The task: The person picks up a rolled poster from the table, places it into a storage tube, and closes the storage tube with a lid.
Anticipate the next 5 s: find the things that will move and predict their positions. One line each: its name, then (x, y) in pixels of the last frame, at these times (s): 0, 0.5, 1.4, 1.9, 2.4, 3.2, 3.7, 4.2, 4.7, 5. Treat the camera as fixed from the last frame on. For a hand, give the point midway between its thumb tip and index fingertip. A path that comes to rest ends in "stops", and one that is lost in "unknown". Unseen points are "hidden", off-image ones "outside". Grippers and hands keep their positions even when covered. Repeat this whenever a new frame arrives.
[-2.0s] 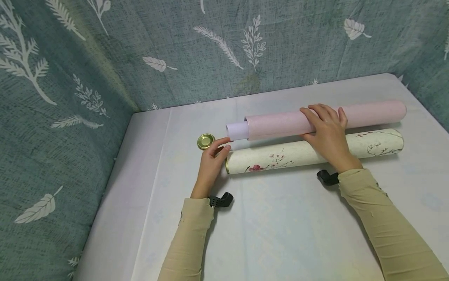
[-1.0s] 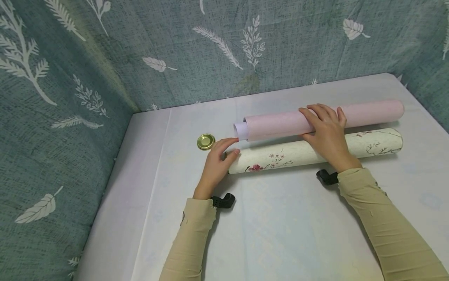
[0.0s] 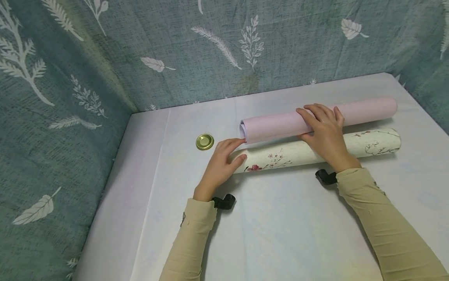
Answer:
gold metal lid: (205, 141) (205, 141) (205, 141) (205, 141) (206, 142) (205, 142) (208, 149) (211, 151) stops
left hand: (240, 148) (241, 148) (240, 146) (225, 144) (207, 144) (209, 150) (207, 154) (209, 155) (208, 153) (206, 152)

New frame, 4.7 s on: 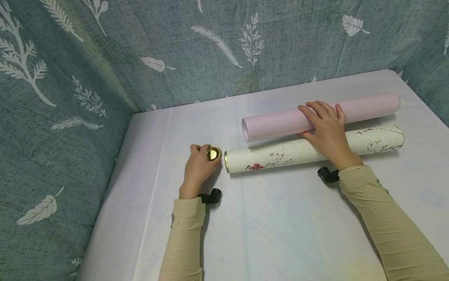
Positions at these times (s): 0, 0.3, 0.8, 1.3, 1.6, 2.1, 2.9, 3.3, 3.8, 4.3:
gold metal lid: (213, 154) (212, 153) (210, 150) (209, 149) (208, 150) (204, 143) (204, 145) (206, 142) (220, 139) (228, 130)
left hand: (209, 152) (207, 151) (207, 146) (205, 147) (205, 151) (203, 149) (204, 147) (202, 138) (218, 135) (227, 128)

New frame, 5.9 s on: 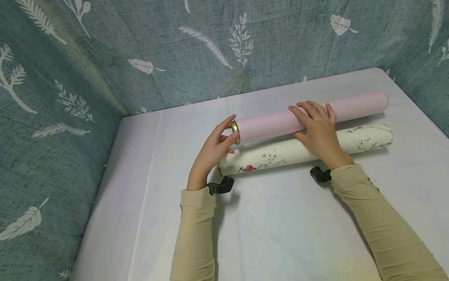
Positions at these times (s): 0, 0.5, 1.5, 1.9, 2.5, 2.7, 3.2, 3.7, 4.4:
pink storage tube: (312, 117) (312, 116) (312, 118) (312, 118) (309, 117) (302, 118) (287, 118) (277, 119) (280, 121)
gold metal lid: (236, 132) (235, 132) (236, 134) (236, 133) (234, 130) (227, 130) (212, 129) (203, 130) (208, 134)
left hand: (231, 124) (231, 126) (233, 127) (234, 128) (231, 127) (225, 133) (211, 136) (203, 134) (206, 135)

